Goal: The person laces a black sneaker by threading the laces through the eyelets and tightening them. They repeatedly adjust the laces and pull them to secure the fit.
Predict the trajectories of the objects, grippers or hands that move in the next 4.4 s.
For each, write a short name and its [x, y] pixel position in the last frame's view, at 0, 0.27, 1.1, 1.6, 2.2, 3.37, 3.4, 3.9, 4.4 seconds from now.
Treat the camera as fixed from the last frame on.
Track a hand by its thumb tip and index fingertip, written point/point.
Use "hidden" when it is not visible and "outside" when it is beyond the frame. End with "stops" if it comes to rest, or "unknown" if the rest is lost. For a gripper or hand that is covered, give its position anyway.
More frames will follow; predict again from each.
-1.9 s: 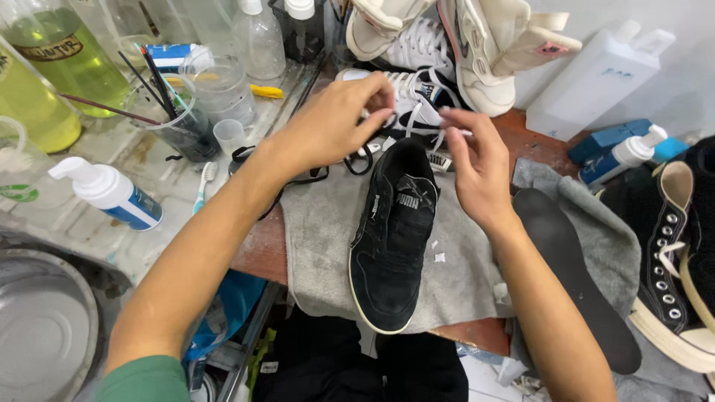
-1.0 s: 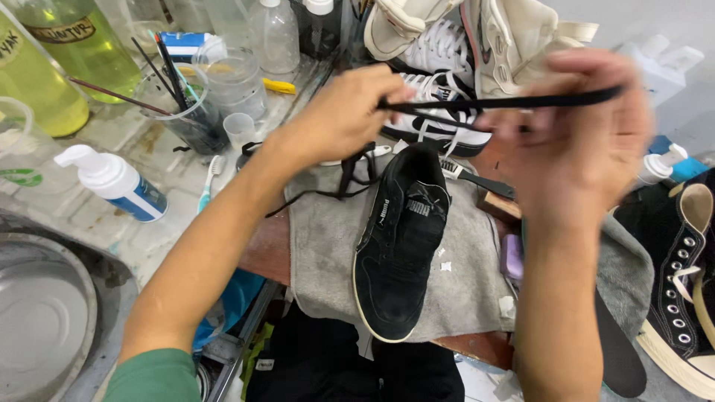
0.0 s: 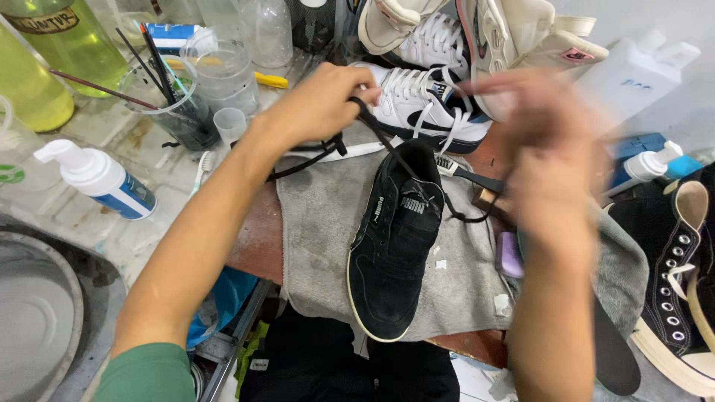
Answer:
black shoelace: [419, 179] [381, 113] [538, 179] [463, 223] [458, 251] [444, 255] stops
wooden brush with dark bristles: [488, 201] [488, 201] [488, 201] hidden hidden [523, 180] [524, 179] [582, 167] hidden
left hand: [376, 96]/[374, 106] [402, 95]/[393, 97] [368, 78]/[366, 114] [430, 208]/[431, 178] [433, 213]/[439, 185] [426, 202]/[435, 185] [425, 201]/[433, 186] [421, 200]/[419, 195] [421, 188]/[412, 188]
right hand: [550, 99]/[524, 105] [373, 132]/[389, 134] [593, 224]/[616, 245] [463, 171]/[448, 169] [455, 185]/[450, 180] [511, 187]/[525, 149] [514, 187]/[528, 150] [578, 163]/[620, 144] [442, 217]/[420, 201]

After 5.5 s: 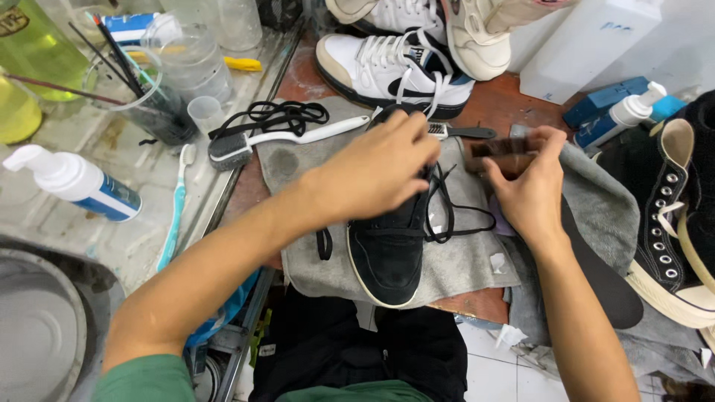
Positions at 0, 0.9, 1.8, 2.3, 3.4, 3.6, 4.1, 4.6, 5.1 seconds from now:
black shoelace: [438, 221] [455, 202] [468, 194] [451, 227] [440, 249] [435, 250] [425, 239] [430, 240] [432, 241]
wooden brush with dark bristles: [499, 155] [484, 183] stops
left hand: [420, 189]/[427, 158] [350, 194]/[349, 184] [451, 198]/[444, 198] [398, 216]/[403, 211] [407, 217]/[411, 200] [404, 221]/[406, 206] [408, 228]/[413, 223] [409, 229]/[410, 222] [409, 219]/[411, 214]
right hand: [485, 161]/[532, 135] [519, 159]/[527, 155] [500, 186]/[517, 188] [443, 199]/[454, 191] [423, 237]/[432, 234] [422, 239]/[427, 240] [429, 233]/[427, 232] [413, 235]/[418, 232] [407, 244]/[422, 236]

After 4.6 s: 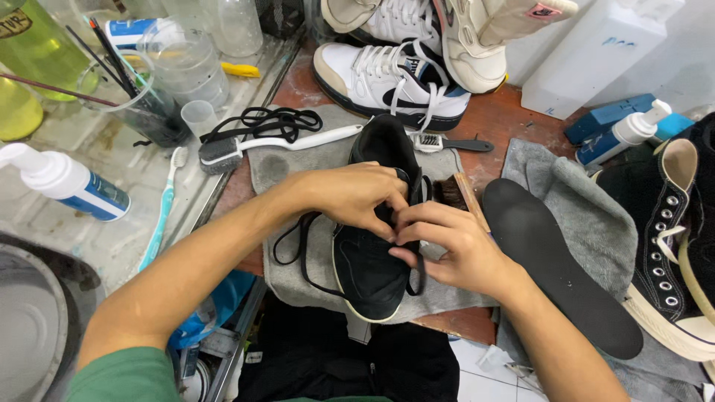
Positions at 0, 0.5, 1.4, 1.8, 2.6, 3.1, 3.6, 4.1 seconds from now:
black shoelace: [411, 255] [413, 256] [415, 247] [372, 233] [365, 233] [367, 236] [373, 236] [372, 229]
left hand: [391, 242]/[393, 234] [392, 231]/[394, 226] [329, 171]/[328, 166] [306, 223]/[304, 213] [353, 238]/[354, 232] [349, 240]/[351, 237] [364, 252]/[361, 241] [358, 249]/[370, 217]
right hand: [390, 248]/[396, 246] [384, 257]/[399, 250] [438, 224]/[431, 225] [450, 209]/[427, 207] [381, 224]/[379, 218] [372, 236]/[367, 231] [369, 235]/[365, 237] [374, 235]/[376, 241]

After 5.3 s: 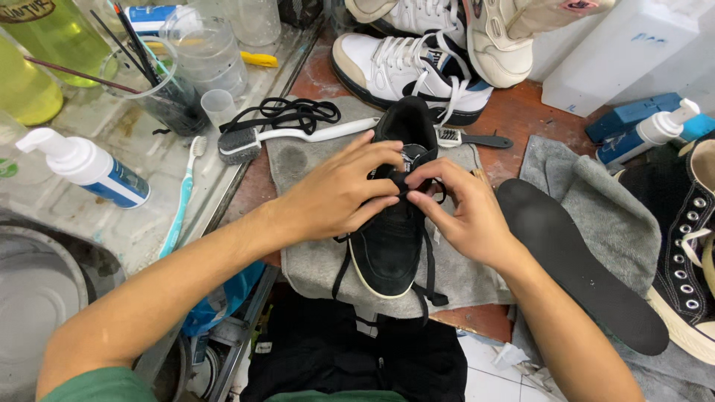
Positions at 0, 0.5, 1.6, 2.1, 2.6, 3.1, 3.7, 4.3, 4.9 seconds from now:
black Puma sneaker: [393, 207] [393, 199] [393, 201] [392, 200] [393, 199] [391, 191] [403, 161] [398, 99] [424, 104]
black shoelace: [402, 190] [417, 192] [413, 177] [413, 181] [416, 176] [415, 204] [439, 194] [443, 173] [411, 225]
left hand: [397, 200]/[393, 198] [407, 161]/[415, 162] [412, 181]/[414, 169] [414, 190]/[417, 176] [406, 175]/[410, 151] [384, 140]/[373, 113] [372, 138]/[404, 146] [377, 156]/[358, 95] [384, 149]/[387, 90]
right hand: [410, 195]/[407, 183] [410, 203]/[414, 191] [414, 183]/[419, 162] [414, 182]/[417, 172] [418, 177]/[417, 171] [435, 175]/[426, 180] [485, 172]/[463, 175] [612, 108]/[601, 122] [405, 210]/[427, 232]

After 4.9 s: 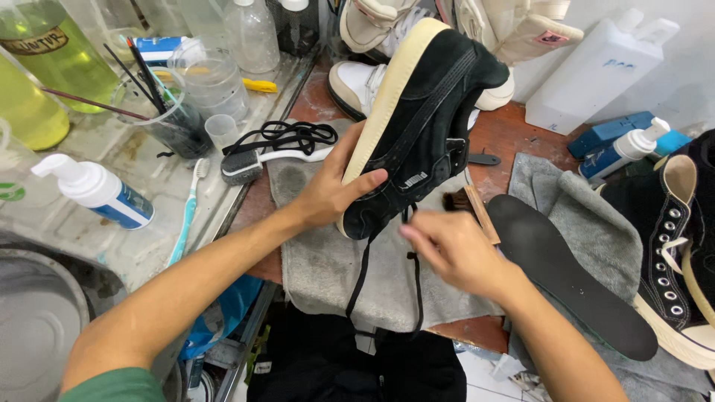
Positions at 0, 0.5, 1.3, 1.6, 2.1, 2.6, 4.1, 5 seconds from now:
black Puma sneaker: [419, 128] [423, 124] [405, 114] [422, 124] [416, 200] [389, 214] stops
black shoelace: [410, 240] [454, 248] [413, 205] [505, 207] [493, 185] [456, 187] [445, 207] [456, 194]
left hand: [383, 170]/[384, 116] [384, 174]/[388, 126] [372, 159]/[372, 111] [386, 167]/[390, 130] [392, 177]/[411, 193] [388, 191]/[408, 163] [411, 188]/[419, 172] [389, 133]/[399, 150]
right hand: [403, 226]/[425, 246] [536, 288]/[520, 287] [429, 211]/[444, 243] [561, 197]/[545, 210] [534, 162]/[516, 201] [479, 167]/[466, 194] [429, 218]/[451, 218] [458, 189]/[473, 188]

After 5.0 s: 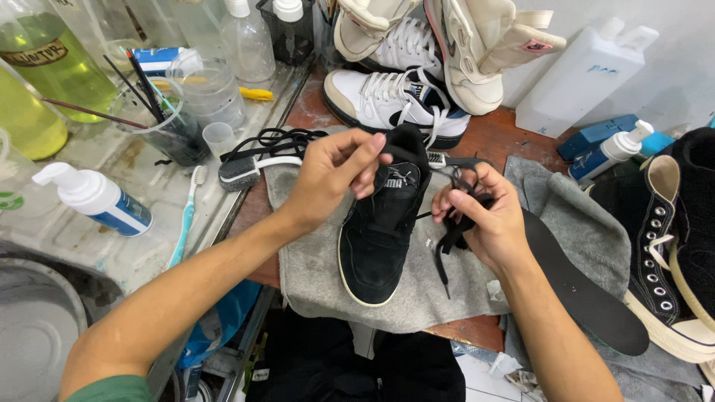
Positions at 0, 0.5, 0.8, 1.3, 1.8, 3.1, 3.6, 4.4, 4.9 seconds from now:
black shoelace: [447, 195] [471, 133] [480, 130] [473, 124] [440, 130] [432, 114] [424, 158] [407, 212] [454, 222]
left hand: [381, 138]/[391, 154] [465, 92]/[469, 74] [481, 108]/[489, 76] [454, 160]/[464, 121] [453, 91]/[463, 68] [460, 51]/[474, 27] [434, 124]/[466, 88] [384, 190]/[410, 171] [420, 169]/[429, 165]
right hand: [449, 191]/[464, 189] [477, 151]/[487, 149] [468, 132]/[482, 120] [509, 113]/[489, 123] [462, 139]/[429, 153] [450, 263]/[441, 249] [424, 204]/[425, 209] [433, 222]/[432, 212] [557, 193]/[562, 188]

